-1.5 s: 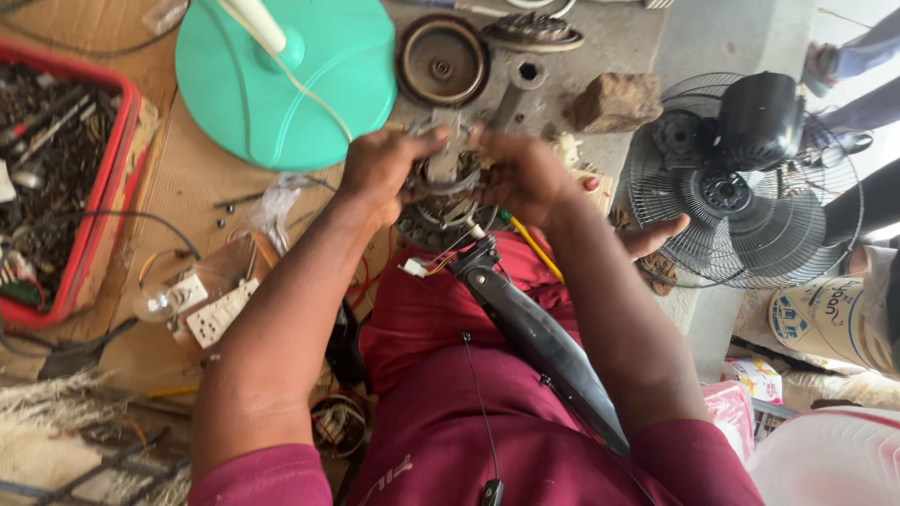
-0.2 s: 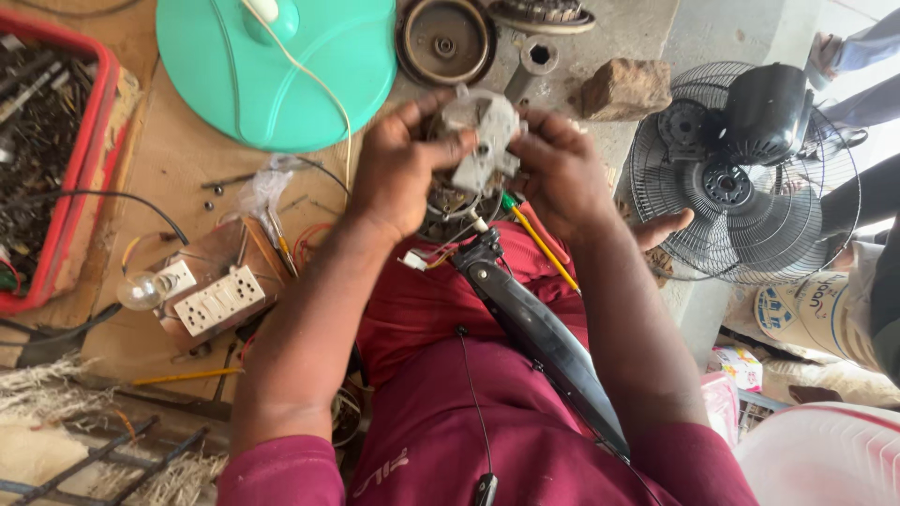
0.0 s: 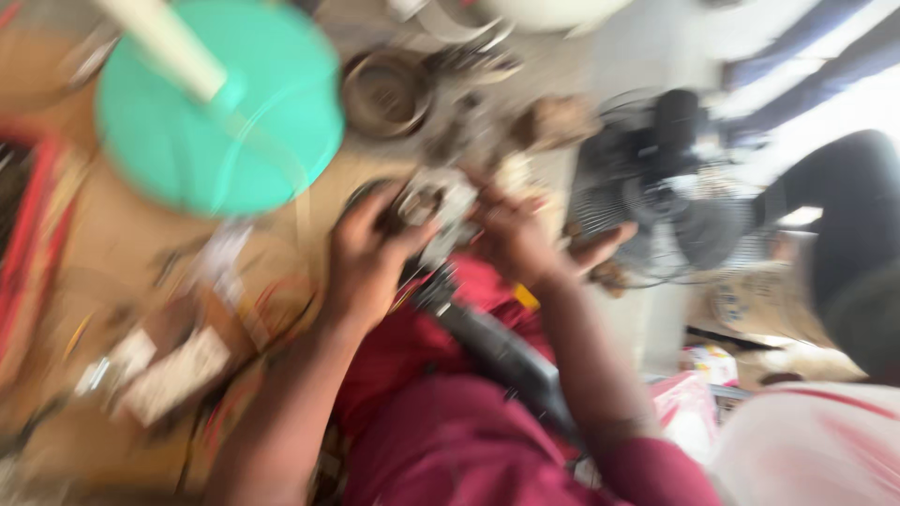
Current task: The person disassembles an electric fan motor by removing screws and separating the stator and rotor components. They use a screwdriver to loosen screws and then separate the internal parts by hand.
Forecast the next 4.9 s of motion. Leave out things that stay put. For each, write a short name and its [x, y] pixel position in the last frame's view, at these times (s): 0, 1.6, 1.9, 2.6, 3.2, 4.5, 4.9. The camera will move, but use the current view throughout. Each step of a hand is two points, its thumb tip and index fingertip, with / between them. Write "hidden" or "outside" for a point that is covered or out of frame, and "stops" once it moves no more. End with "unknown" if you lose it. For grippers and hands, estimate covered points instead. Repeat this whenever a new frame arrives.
grey metal motor end cover: [437, 205] [498, 228] [462, 226] hidden hidden hidden hidden
copper-wound stator with connector: [399, 258] [399, 258] [416, 259] [410, 257] [421, 257] [430, 245] [427, 248]
rotor with steel shaft: hidden [398, 249] [398, 249] [403, 255] [415, 261] [421, 248] [416, 253]
fan motor housing with black neck: [435, 288] [435, 288] [425, 324] [415, 340] [424, 344] [427, 333] [426, 333]
left hand: [426, 227]/[416, 190] [392, 306]/[348, 255] [423, 305]/[363, 243] [433, 294]/[367, 249] [436, 298]/[368, 246] [440, 294]/[367, 242] [440, 292]/[359, 243]
right hand: [478, 208]/[460, 177] [522, 219]/[508, 221] [483, 235]/[479, 222] [401, 298]/[396, 224] [411, 294]/[409, 229] [414, 286]/[428, 199] [413, 288]/[422, 203]

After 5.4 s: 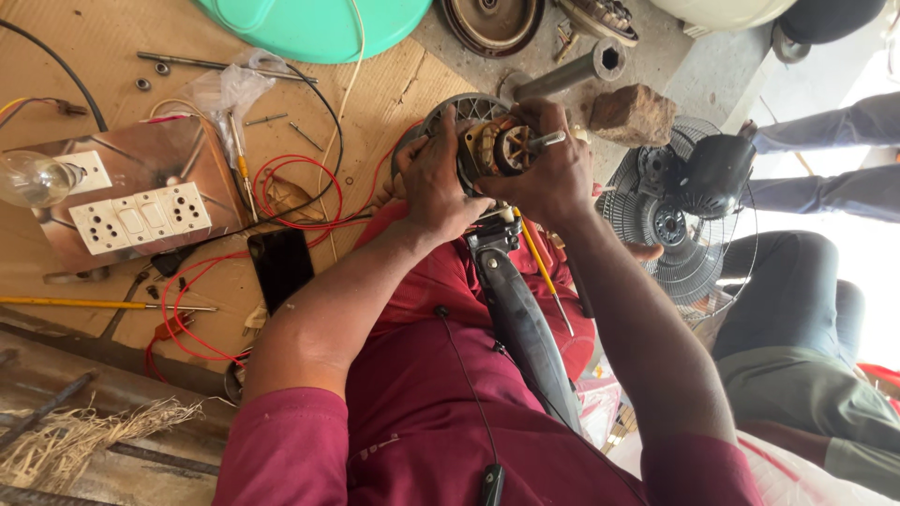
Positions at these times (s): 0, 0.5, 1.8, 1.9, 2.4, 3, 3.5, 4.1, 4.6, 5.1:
copper-wound stator with connector: [499, 149] [505, 156] [509, 149] [504, 150] [510, 144] [516, 145] [516, 147] [361, 189] [353, 198] [354, 199]
rotor with steel shaft: [516, 148] [518, 151] [529, 151] [536, 149] [528, 146] [547, 144] [882, 215] [580, 150] [534, 135] [515, 139]
left hand: [493, 194]/[450, 105] [516, 195]/[489, 110] [517, 181]/[501, 111] [500, 177]/[505, 110] [507, 182]/[508, 111] [513, 184]/[514, 103] [534, 189]/[523, 116] [343, 184]/[338, 159] [332, 192]/[333, 174] [329, 194]/[335, 173]
right hand: [479, 179]/[523, 109] [537, 149]/[542, 126] [538, 152]/[552, 118] [513, 162]/[544, 110] [489, 160]/[549, 139] [532, 159]/[559, 148] [734, 236]/[726, 245] [556, 137]/[595, 141] [519, 147]/[552, 117] [514, 167]/[530, 125]

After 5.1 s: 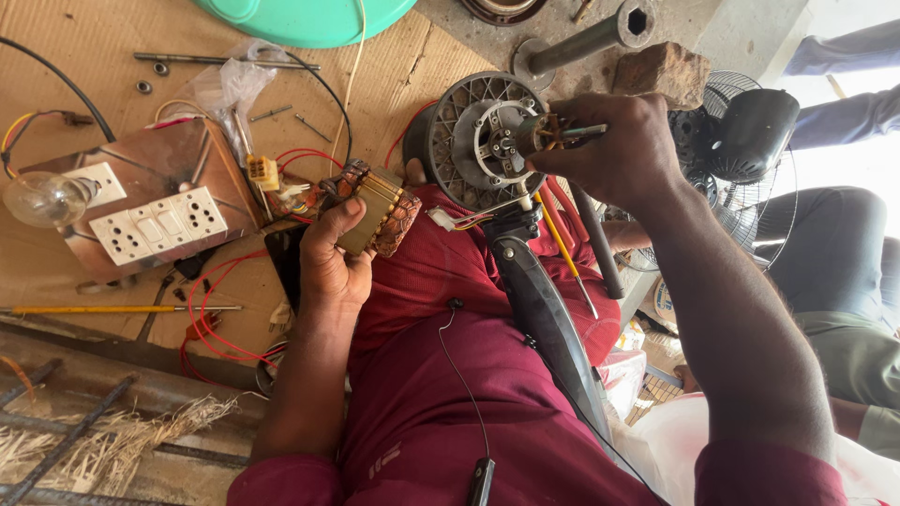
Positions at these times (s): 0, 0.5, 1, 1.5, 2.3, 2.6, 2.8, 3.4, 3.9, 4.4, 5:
copper-wound stator with connector: [374, 211] [391, 232] [389, 234] [394, 242] [394, 244] [407, 244] [434, 227] [603, 242] [584, 97] [564, 158] [537, 163]
rotor with steel shaft: [539, 135] [507, 145] [520, 139] [516, 141] [518, 145] [528, 151] stops
left hand: [349, 209]/[353, 185] [372, 223]/[377, 193] [367, 230]/[373, 208] [375, 237]/[378, 218] [377, 241]/[379, 221] [395, 246]/[394, 215] [452, 268]/[444, 180] [585, 298]/[638, 166] [568, 131]/[567, 84] [567, 228]/[531, 97] [540, 217]/[520, 145]
right hand: [539, 163]/[553, 116] [497, 146]/[518, 129] [544, 157]/[550, 116] [547, 121]/[574, 162] [541, 139]/[568, 166] [560, 166]/[549, 124] [571, 233]/[563, 175] [588, 317]/[590, 166] [618, 251]/[666, 137] [595, 181]/[595, 140] [569, 166]/[564, 127]

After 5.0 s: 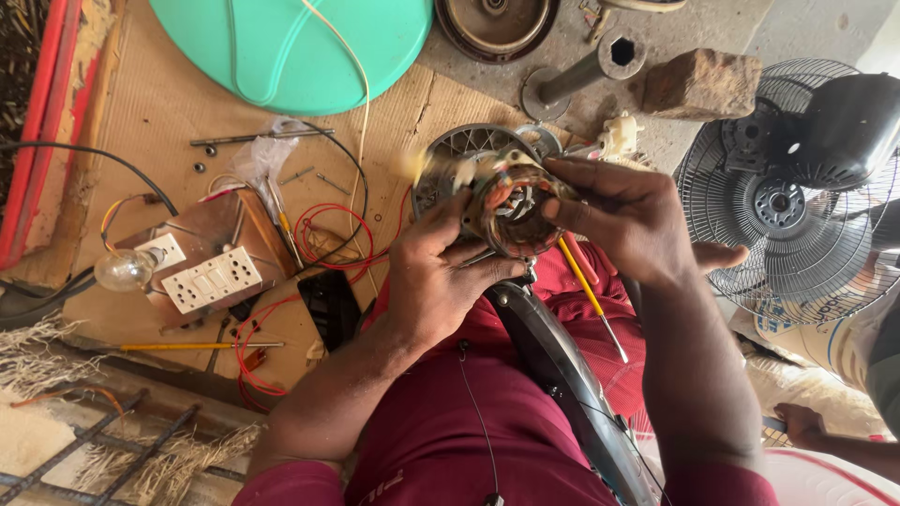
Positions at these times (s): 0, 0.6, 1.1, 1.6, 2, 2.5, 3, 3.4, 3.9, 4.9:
copper-wound stator with connector: [517, 209] [517, 203] [507, 201] [511, 199] [504, 199] [493, 204] [506, 179] [503, 185] [493, 183] [485, 183]
left hand: [519, 266]/[494, 195] [502, 255]/[494, 214] [497, 254]/[491, 225] [499, 253]/[492, 228] [496, 250]/[491, 229] [469, 258]/[420, 188] [492, 231]/[428, 165] [491, 231]/[429, 170] [481, 256]/[425, 167] [445, 146]/[435, 116]
right hand: [552, 210]/[553, 166] [528, 180]/[516, 148] [514, 182]/[501, 154] [519, 173]/[502, 151] [506, 179]/[489, 153] [498, 249]/[507, 149] [483, 199]/[505, 153] [481, 205]/[501, 166] [473, 204]/[500, 134] [452, 207]/[499, 139]

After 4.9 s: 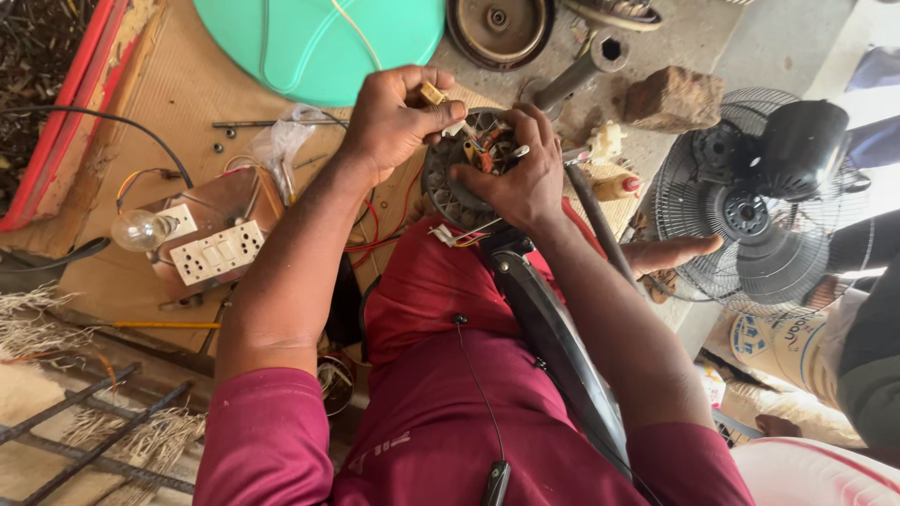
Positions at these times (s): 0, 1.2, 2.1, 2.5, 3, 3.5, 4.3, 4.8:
grey metal motor end cover: [530, 113] [530, 113] [530, 113] [530, 113] [537, 162] [609, 190] [546, 180] [594, 177]
copper-wound stator with connector: [492, 149] [505, 159] [492, 143] [507, 146] [525, 147] [516, 143] stops
rotor with steel shaft: [502, 155] [502, 155] [501, 163] [519, 145] stops
left hand: [460, 111]/[452, 87] [498, 230]/[458, 150] [516, 204]/[481, 128] [513, 206]/[482, 131] [525, 211]/[493, 135] [497, 252]/[491, 215] [505, 215]/[510, 187] [530, 251]/[525, 221]
right hand: [463, 171]/[506, 108] [527, 197]/[531, 163] [510, 186]/[512, 169] [610, 144]/[623, 144] [533, 188]/[540, 168] [664, 189]/[642, 174] [606, 237]/[618, 192] [609, 213]/[619, 174]

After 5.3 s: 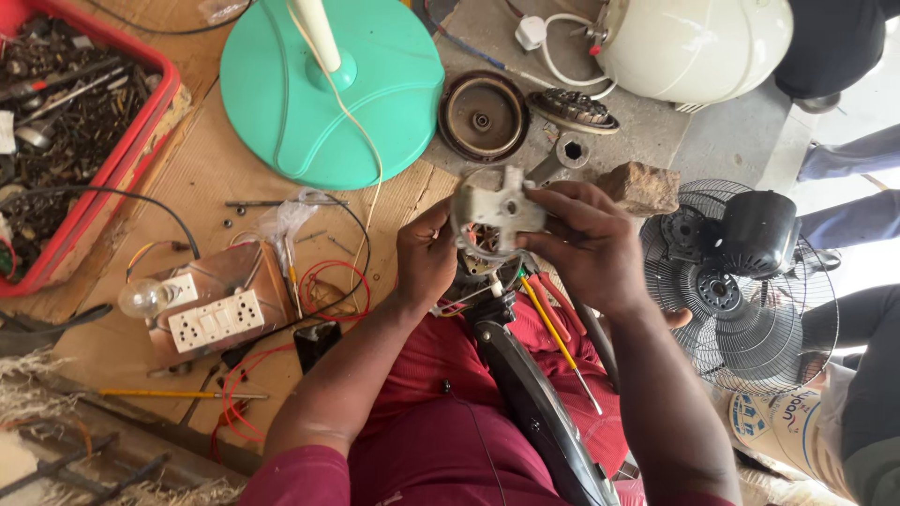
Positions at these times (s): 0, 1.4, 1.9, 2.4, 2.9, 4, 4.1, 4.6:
grey metal motor end cover: [496, 214] [495, 239] [509, 236] [517, 235] [496, 244] [505, 224] [500, 230] [507, 225]
left hand: [465, 215]/[475, 205] [471, 219]/[457, 193] [469, 229]/[472, 207] [478, 230]/[478, 206] [464, 210]/[470, 199] [494, 222]/[485, 214] [495, 212]/[482, 213] [493, 201]/[508, 164]
right hand: [523, 246]/[531, 193] [521, 253]/[509, 214] [539, 250]/[531, 211] [542, 247]/[535, 203] [498, 289]/[493, 202] [501, 271]/[512, 188] [544, 184]/[545, 164] [523, 229]/[510, 198]

